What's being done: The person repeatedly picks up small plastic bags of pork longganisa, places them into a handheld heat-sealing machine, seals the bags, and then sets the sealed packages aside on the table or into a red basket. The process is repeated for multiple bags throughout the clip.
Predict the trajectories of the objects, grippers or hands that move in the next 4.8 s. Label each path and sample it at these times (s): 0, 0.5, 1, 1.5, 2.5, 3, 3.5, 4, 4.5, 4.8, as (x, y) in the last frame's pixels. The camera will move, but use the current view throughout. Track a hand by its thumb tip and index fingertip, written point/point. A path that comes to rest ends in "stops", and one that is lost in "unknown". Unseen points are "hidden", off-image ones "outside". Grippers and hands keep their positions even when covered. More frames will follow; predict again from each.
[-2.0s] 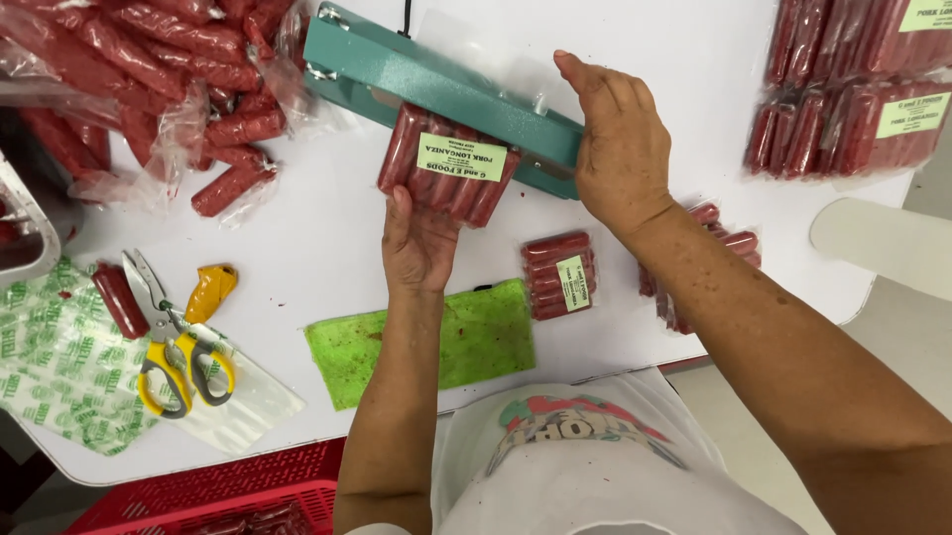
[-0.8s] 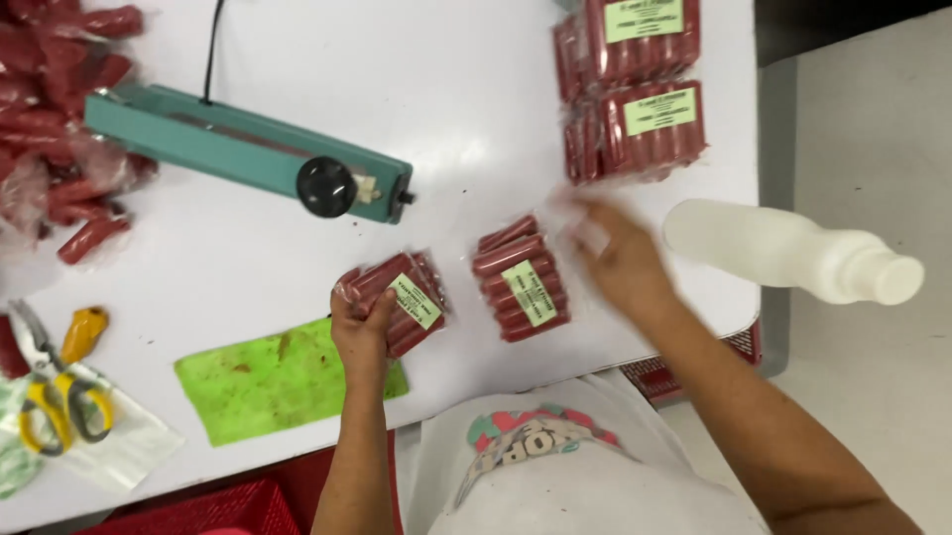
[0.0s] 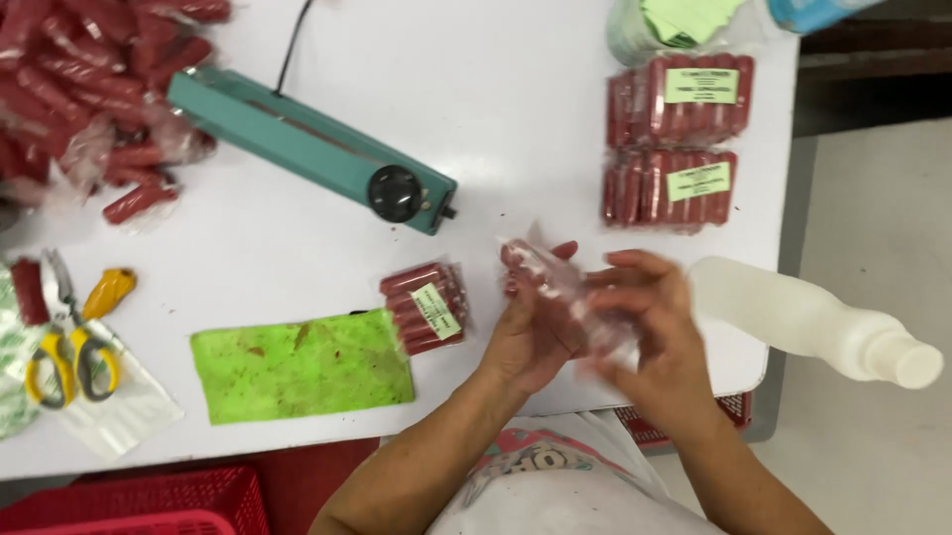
labeled bag of longganisa: (565, 302) (388, 315) (315, 190) (312, 190) (308, 189) (295, 231) (391, 324) (418, 304) stops
labeled bag of longganisa: (687, 187) (687, 187) (687, 187) (687, 187) (687, 187) (687, 187) (687, 187) (690, 188) (450, 330) (350, 343)
left hand: (521, 274)/(571, 265) (342, 298)/(372, 280) (265, 194)/(270, 181) (262, 191)/(269, 175) (245, 206)/(282, 185) (269, 249)/(270, 206) (383, 315)/(369, 295) (412, 299)/(354, 275) (422, 306)/(493, 263) (318, 327)/(350, 263)
right hand: (592, 358)/(607, 286) (444, 272)/(442, 203) (372, 153)/(346, 99) (395, 169)/(349, 96) (402, 170)/(350, 102) (308, 182)/(315, 104) (481, 391)/(473, 344) (682, 192)/(768, 154) (500, 376)/(496, 291) (395, 328)/(391, 248)

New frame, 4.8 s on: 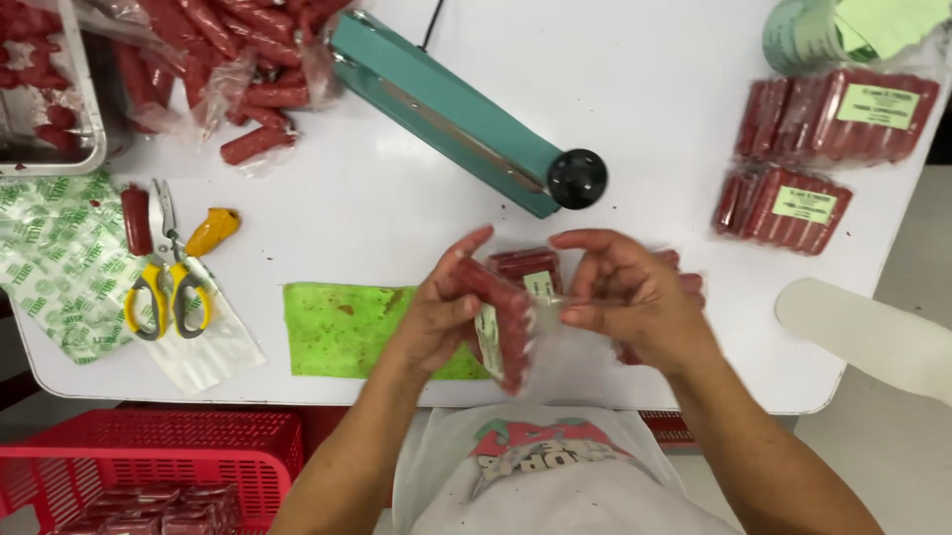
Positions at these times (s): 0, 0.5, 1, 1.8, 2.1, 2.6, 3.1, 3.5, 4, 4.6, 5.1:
teal heat sealer: (458, 116) (442, 111) (445, 109) (443, 108) (442, 105) (457, 117) stops
labeled bag of longganisa: (498, 324) (465, 177) (440, 155) (439, 157) (438, 157) (433, 152) (481, 340) (523, 296) stops
labeled bag of longganisa: (799, 211) (799, 211) (799, 211) (799, 211) (799, 211) (799, 211) (799, 211) (799, 211) (786, 218) (561, 342) (496, 301)
left hand: (482, 306)/(495, 241) (428, 160)/(435, 151) (398, 151)/(406, 139) (399, 145)/(412, 128) (394, 149)/(412, 131) (411, 162)/(417, 131) (451, 323)/(460, 300) (525, 292)/(487, 279) (530, 306)/(479, 278) (542, 309)/(552, 259) (479, 284)/(486, 266)
right hand: (565, 318)/(567, 237) (516, 135)/(513, 118) (543, 130)/(531, 125) (542, 133)/(527, 133) (541, 133)/(527, 134) (530, 139)/(521, 132) (528, 398)/(545, 314) (803, 242)/(886, 222) (802, 224)/(844, 210) (625, 408)/(633, 323) (576, 210)/(599, 136)

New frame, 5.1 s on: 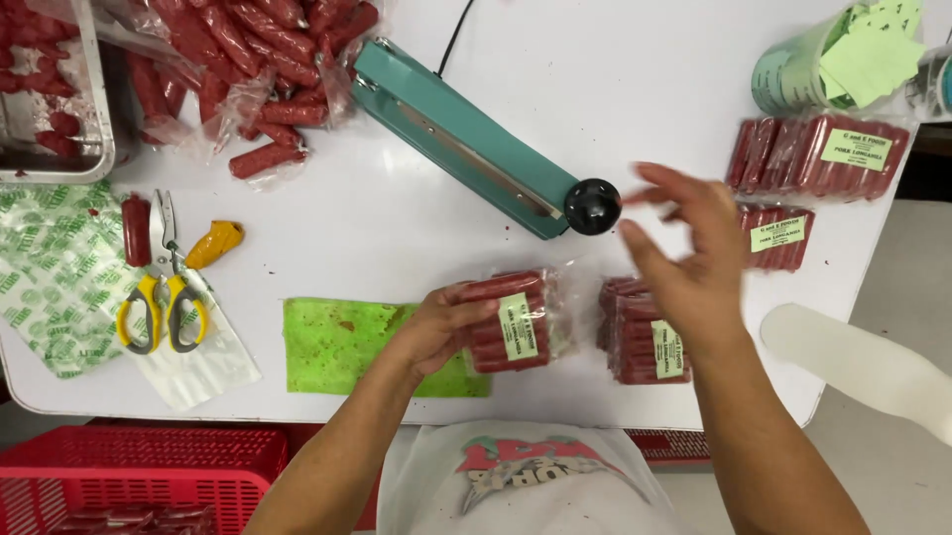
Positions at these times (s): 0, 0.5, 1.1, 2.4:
labeled bag of longganisa: (509, 320) (444, 169) stops
left hand: (495, 303)/(500, 285) (411, 143)/(428, 135) (411, 158)/(418, 148) (422, 183)/(419, 162)
right hand: (605, 235)/(630, 167) (542, 139)/(540, 134) (566, 144)/(551, 146) (553, 156)/(545, 148)

